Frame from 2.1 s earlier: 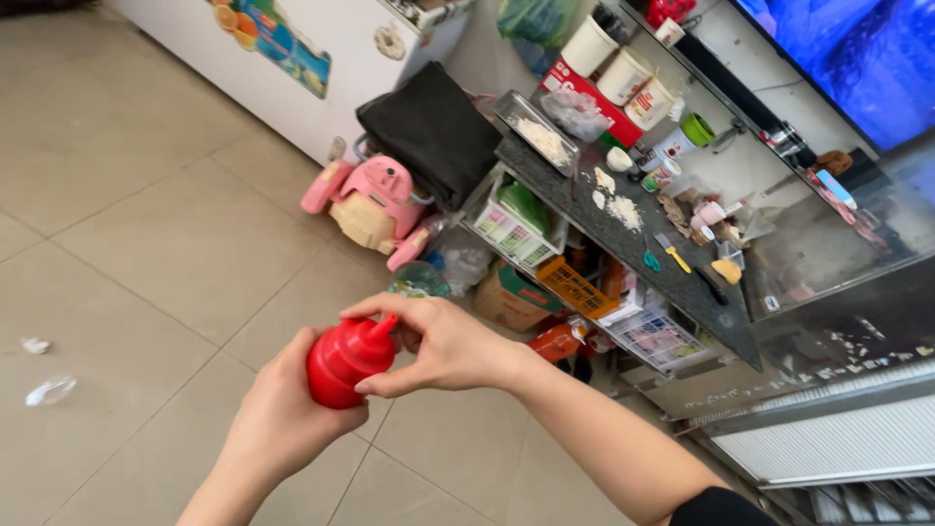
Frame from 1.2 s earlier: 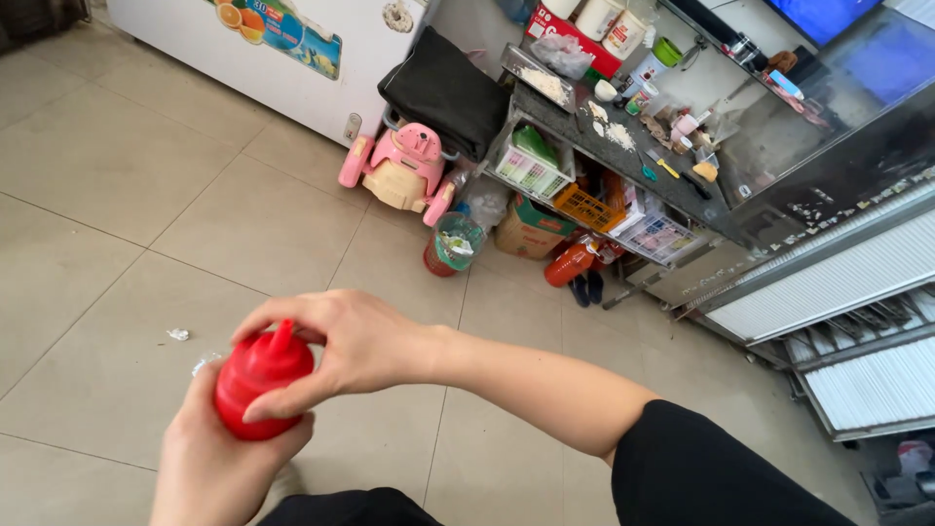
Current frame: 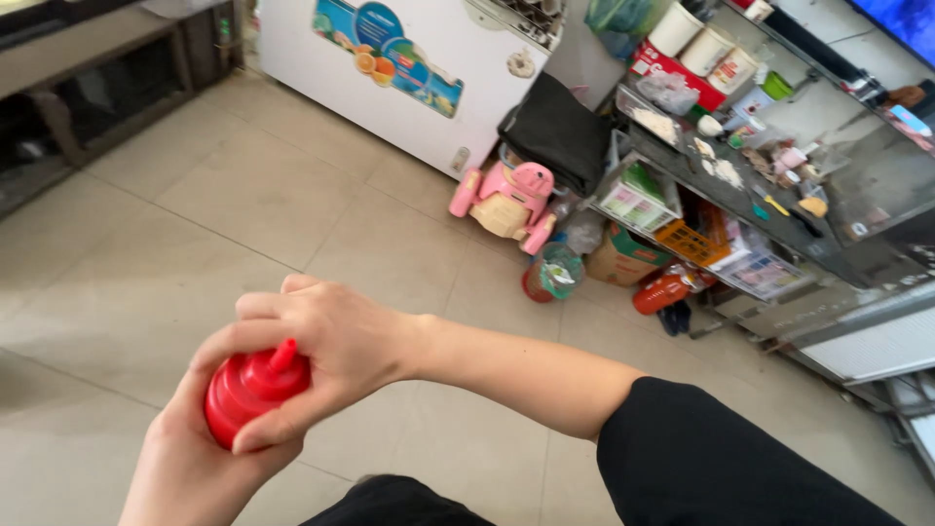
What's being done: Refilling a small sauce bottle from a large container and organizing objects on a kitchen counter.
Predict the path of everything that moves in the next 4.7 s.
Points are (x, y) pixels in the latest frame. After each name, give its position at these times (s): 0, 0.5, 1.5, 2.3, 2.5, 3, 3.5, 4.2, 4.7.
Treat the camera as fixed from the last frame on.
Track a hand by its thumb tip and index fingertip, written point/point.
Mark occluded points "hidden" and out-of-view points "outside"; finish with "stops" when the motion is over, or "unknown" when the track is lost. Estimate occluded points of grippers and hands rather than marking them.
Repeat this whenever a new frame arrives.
red squeeze bottle: (256, 394) (49, 471) (168, 303) (56, 92) outside outside outside outside outside
left hand: (300, 427)/(253, 350) (177, 466)/(100, 386) (255, 341)/(215, 294) (136, 155)/(89, 136) (88, 126)/(41, 112) outside outside outside outside
right hand: (252, 442)/(225, 365) (55, 518)/(32, 438) (200, 342)/(167, 305) (72, 129)/(70, 113) (26, 107)/(27, 93) outside outside outside outside

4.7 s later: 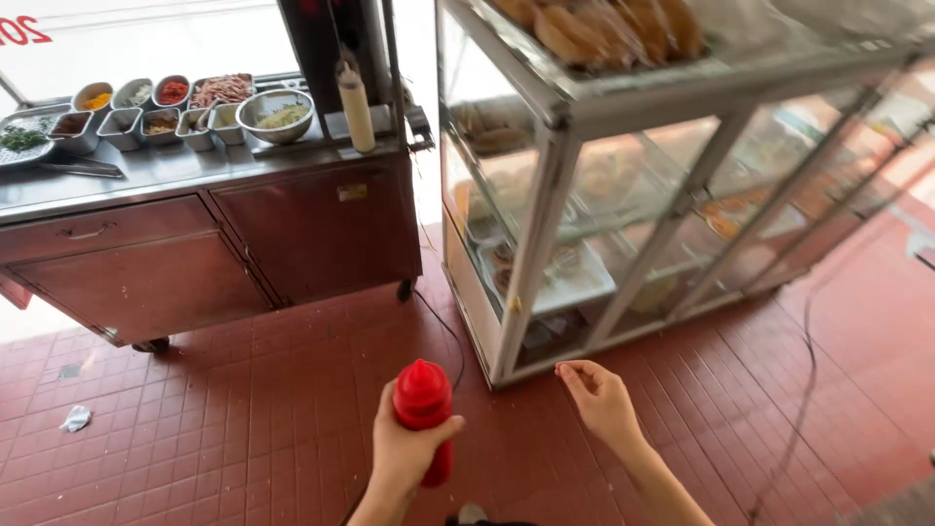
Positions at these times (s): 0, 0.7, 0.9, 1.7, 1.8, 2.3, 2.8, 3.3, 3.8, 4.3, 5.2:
red squeeze bottle: (424, 412) (360, 260) (372, 232) (365, 191) (365, 191) hidden hidden hidden hidden hidden hidden
left hand: (462, 419)/(423, 375) (385, 268)/(353, 246) (395, 247)/(364, 222) (438, 349)/(437, 350) (465, 390)/(475, 404) (508, 457)/(538, 513) outside outside outside outside unknown
right hand: (567, 369)/(563, 365) (569, 413)/(575, 405) (534, 414)/(542, 409) (472, 399)/(484, 399) (462, 381)/(474, 378) (442, 398)/(453, 396) outside outside outside outside unknown

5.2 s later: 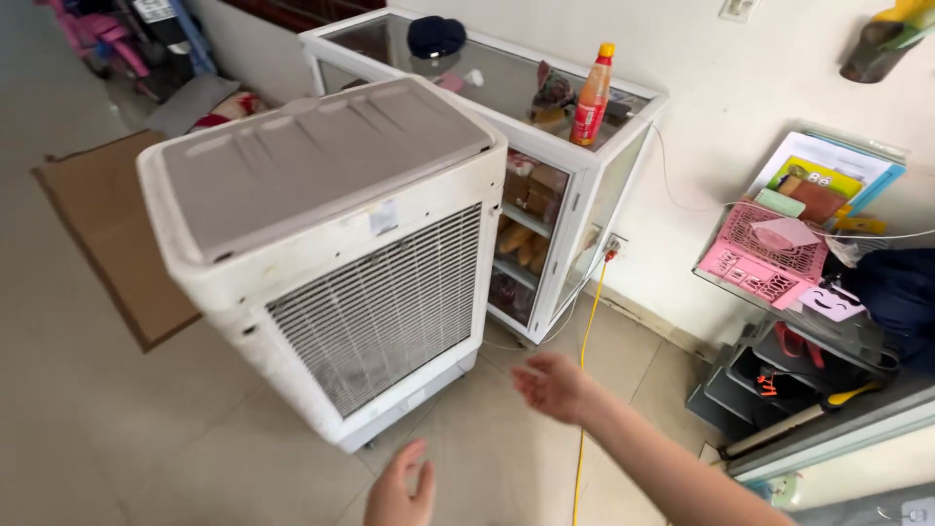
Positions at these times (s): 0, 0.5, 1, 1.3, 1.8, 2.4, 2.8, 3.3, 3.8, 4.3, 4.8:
chili sauce bottle with yellow cap: (592, 99) (592, 99) (604, 38) (447, 30) (120, 176) outside outside (45, 151) outside outside outside
left hand: (432, 472)/(422, 446) (501, 321)/(494, 299) unknown
right hand: (533, 361)/(525, 367) (576, 146)/(620, 138) (584, 58)/(608, 38) (449, 14)/(445, 19) (112, 198)/(101, 185) outside outside (25, 163)/(40, 155) outside outside outside

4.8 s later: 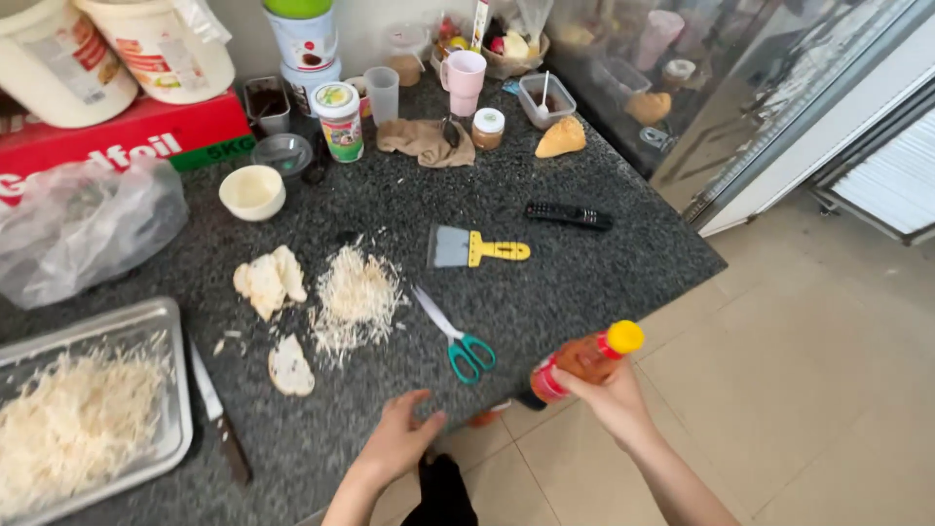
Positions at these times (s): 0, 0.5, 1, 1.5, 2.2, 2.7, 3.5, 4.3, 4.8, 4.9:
chili sauce bottle with yellow cap: (581, 364) (550, 259) (571, 129) (499, 51) (489, 49) (489, 49) (489, 49) (489, 46) outside outside
clear plastic tub with white spoon: (546, 99) (546, 99) (546, 99) (546, 99) (555, 74) stops
left hand: (443, 421)/(428, 395) (455, 321)/(421, 284) (442, 310)/(409, 266) (427, 273)/(410, 257) (441, 300)/(411, 253) (437, 304)/(411, 260) (428, 273)/(414, 257) (428, 278)/(413, 263) (428, 287)/(411, 280) (432, 289)/(414, 283)
right hand: (561, 384)/(572, 369) (531, 283)/(539, 266) (553, 160)/(558, 149) (485, 68)/(500, 50) (542, 107)/(547, 106) (531, 100)/(535, 85) (509, 106)/(509, 106) (481, 59)/(495, 38) (465, 6)/outside outside

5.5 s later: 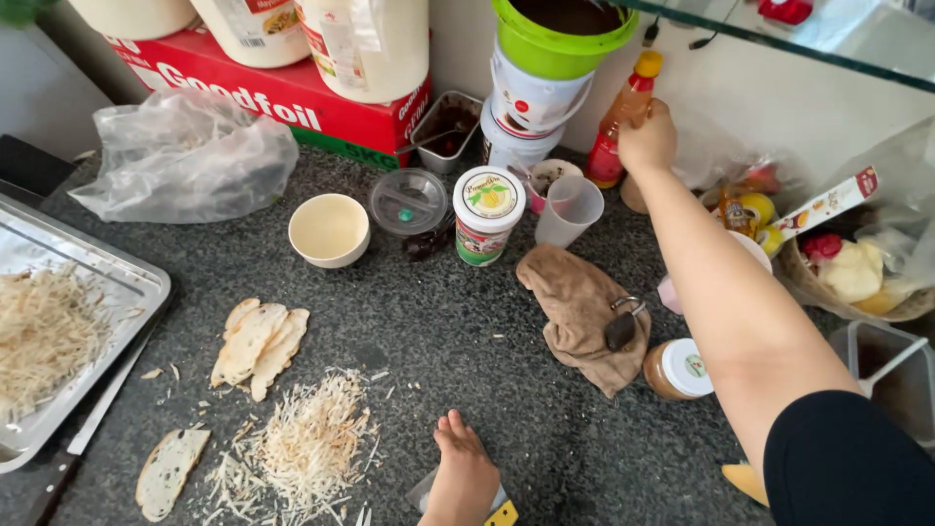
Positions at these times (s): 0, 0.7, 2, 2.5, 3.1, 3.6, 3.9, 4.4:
chili sauce bottle with yellow cap: (622, 124) (647, 127) stops
white-lidded jar with green and red label: (486, 216) (526, 225) (723, 129) (730, 132) stops
translucent plastic cup: (568, 210) (568, 210) (568, 210) (575, 214) (621, 174) (634, 181) stops
pink plastic mug: (730, 263) (730, 263) (730, 263) (730, 263) (730, 263) (722, 268) (680, 225) (686, 223)
left hand: (477, 463)/(466, 429) (478, 467)/(467, 435) (473, 466)/(467, 432) (475, 461)/(468, 427) (468, 453)/(460, 424) stops
right hand: (624, 118)/(647, 99) (512, 234)/(552, 174) (720, 114)/(761, 78) (555, 219)/(601, 158) (594, 185)/(642, 143) (693, 274)/(772, 241) (663, 243)/(724, 203) (603, 332)/(630, 302)

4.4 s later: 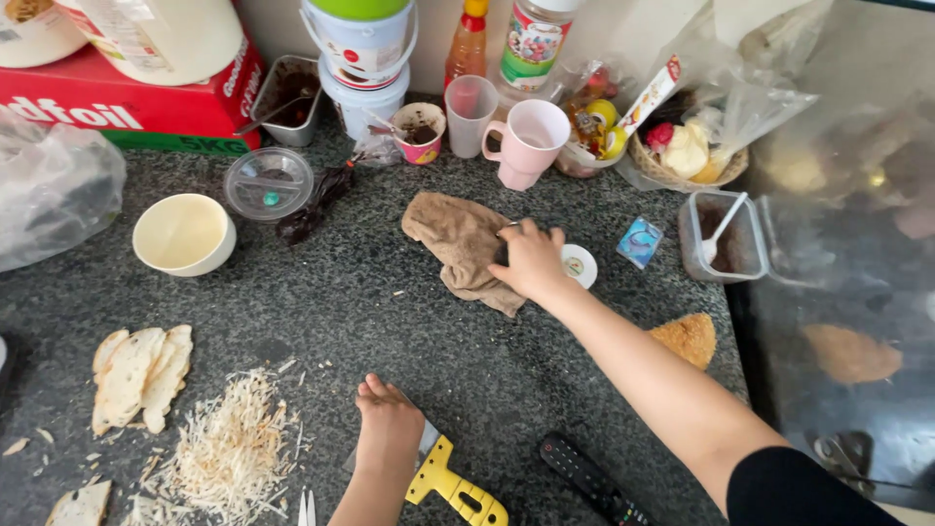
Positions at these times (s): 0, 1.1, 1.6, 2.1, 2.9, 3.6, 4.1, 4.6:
black key fob with ring: (504, 253) (645, 231) (640, 228) (665, 194) stops
small brown jar with white lid: (576, 269) (576, 269) (576, 269) (576, 269) (607, 195) (628, 180) stops
left hand: (395, 415)/(387, 382) (371, 474)/(377, 384) (371, 461)/(382, 381) (376, 466)/(384, 381) (378, 431)/(382, 382) (372, 448)/(381, 370) (377, 453)/(385, 370) (398, 405)/(390, 374)
right hand: (491, 264)/(508, 229) (652, 202)/(645, 207) (649, 190)/(645, 200) (665, 179)/(672, 174) (588, 217)/(623, 175) (669, 301)/(696, 284) (537, 336)/(562, 298) (456, 273)/(451, 242)

